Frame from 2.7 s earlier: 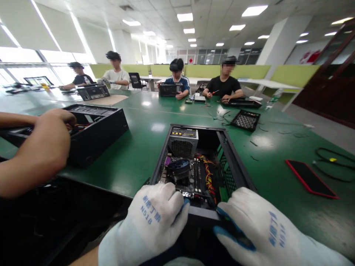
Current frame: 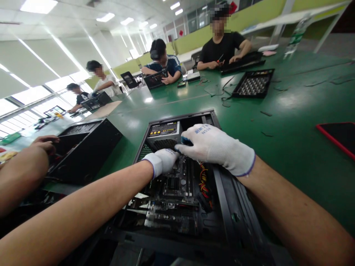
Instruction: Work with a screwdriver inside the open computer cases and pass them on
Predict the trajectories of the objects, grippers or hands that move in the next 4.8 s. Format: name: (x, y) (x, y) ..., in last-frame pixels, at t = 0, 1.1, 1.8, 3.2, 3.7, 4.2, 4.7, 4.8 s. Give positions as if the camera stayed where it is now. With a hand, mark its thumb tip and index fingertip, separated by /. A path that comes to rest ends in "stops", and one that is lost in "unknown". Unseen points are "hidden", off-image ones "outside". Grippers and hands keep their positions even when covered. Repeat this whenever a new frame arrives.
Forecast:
black computer case with dark motherboard: (186, 185) (186, 185) (186, 185) (119, 161) (90, 164) (73, 161) stops
left hand: (176, 165)/(180, 156) (175, 167)/(181, 155) (176, 172)/(181, 153) (140, 181)/(138, 176) (112, 152)/(112, 156) (169, 150)/(167, 153) (175, 151)/(173, 151) (176, 151)/(174, 151)
right hand: (178, 146)/(185, 142) (178, 147)/(185, 143) (176, 146)/(185, 144) (138, 152)/(146, 142) (167, 153)/(172, 146) (184, 147)/(188, 141) (187, 146)/(189, 141) (187, 147)/(189, 141)

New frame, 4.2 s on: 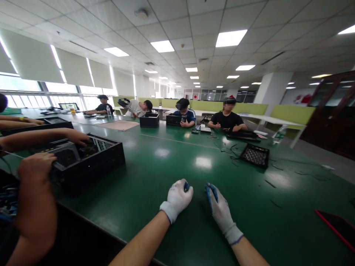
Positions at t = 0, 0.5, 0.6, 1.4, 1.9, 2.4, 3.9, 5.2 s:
black computer case with red graphics card: (174, 120) (174, 120) (174, 120) (174, 120) (174, 120) (174, 120) (166, 142) (185, 197)
left hand: (191, 187)/(187, 189) (194, 190)/(191, 190) (195, 190)/(192, 189) (197, 191)/(194, 191) (196, 192)/(193, 192) (196, 192)/(193, 191) (174, 148)/(172, 143) (200, 238)/(202, 227)
right hand: (209, 189)/(207, 184) (210, 189)/(207, 185) (210, 190)/(208, 184) (211, 190)/(208, 185) (210, 191)/(207, 185) (209, 190)/(207, 185) (205, 194)/(204, 186) (212, 240)/(207, 234)

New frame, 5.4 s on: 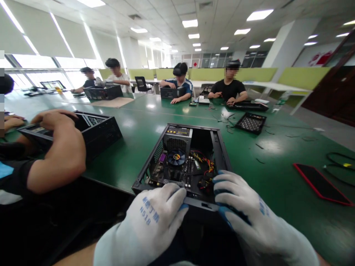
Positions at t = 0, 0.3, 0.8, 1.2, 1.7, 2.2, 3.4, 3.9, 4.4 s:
black computer case with red graphics card: (183, 166) (188, 176) (186, 179) (187, 180) (186, 181) (187, 182) (191, 183) (196, 184) (196, 184)
dark blue CPU fan with round logo: (176, 157) (176, 157) (176, 157) (179, 165) (180, 163) (181, 163) (202, 163) stops
left hand: (183, 206)/(186, 194) (178, 220)/(183, 208) (180, 225)/(182, 212) (180, 222)/(182, 211) (181, 222)/(181, 213) (180, 223)/(182, 213) (181, 220)/(185, 210) (185, 173)/(187, 168) (180, 175)/(182, 168)
right hand: (223, 211)/(215, 205) (242, 233)/(231, 225) (248, 241)/(228, 216) (186, 177)/(188, 167) (188, 174)/(190, 170) (190, 174)/(187, 172) (203, 170)/(203, 169) (205, 166)/(203, 165) (204, 166)/(201, 164)

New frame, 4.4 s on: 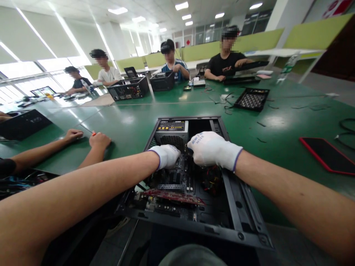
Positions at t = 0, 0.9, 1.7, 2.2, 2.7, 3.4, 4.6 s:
black computer case with red graphics card: (189, 176) (189, 176) (189, 176) (168, 168) (116, 151) (75, 137) (75, 137)
black computer case with green motherboard: (162, 81) (162, 81) (162, 81) (162, 81) (162, 81) (160, 96) (165, 112)
dark blue CPU fan with round logo: (196, 150) (196, 150) (193, 155) (182, 150) (182, 150) (182, 150) hidden
left hand: (174, 167)/(177, 159) (176, 167)/(179, 160) (180, 166)/(182, 152) (171, 214)/(171, 215) (160, 180)/(164, 175) (128, 167)/(138, 163) (154, 169)/(156, 172)
right hand: (196, 156)/(194, 153) (196, 156)/(194, 154) (197, 147)/(201, 132) (211, 150)/(204, 134) unknown

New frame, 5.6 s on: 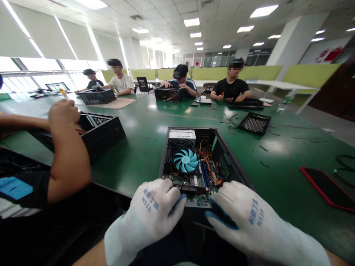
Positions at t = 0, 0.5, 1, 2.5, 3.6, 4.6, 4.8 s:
black computer case with green motherboard: (200, 170) (200, 180) (200, 183) (201, 190) stops
turquoise CPU cooler fan: (185, 160) (185, 160) (187, 165) (211, 152) stops
left hand: (182, 198)/(175, 201) (181, 219)/(173, 228) (181, 219)/(172, 228) (193, 186)/(187, 185) (187, 180)/(185, 175) (191, 175)/(189, 170) (192, 181)/(189, 173)
right hand: (212, 214)/(213, 207) (211, 212)/(212, 205) (196, 178)/(197, 180) (205, 153)/(208, 151) stops

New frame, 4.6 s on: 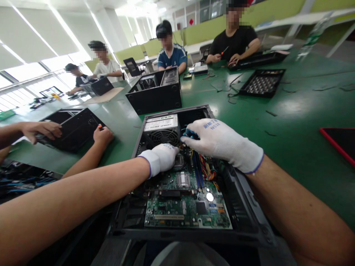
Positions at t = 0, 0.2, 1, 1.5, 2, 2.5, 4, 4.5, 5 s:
black computer case with green motherboard: (186, 178) (186, 178) (186, 178) (186, 178) (186, 178) (186, 178) (186, 178) (153, 172) (89, 159)
left hand: (177, 161)/(176, 156) (179, 168)/(177, 159) (176, 169)/(177, 157) (177, 166)/(177, 157) (178, 165)/(180, 153) (178, 164)/(180, 153) (183, 170)/(181, 152) (135, 204)/(146, 194) (150, 194)/(154, 186)
right hand: (184, 138)/(189, 134) (184, 139)/(189, 134) (184, 139)/(189, 134) (184, 139)/(190, 134) (184, 140)/(189, 134) (183, 140)/(189, 135) (206, 136)/(220, 115) (184, 156)/(190, 131) (115, 140)/(130, 126)

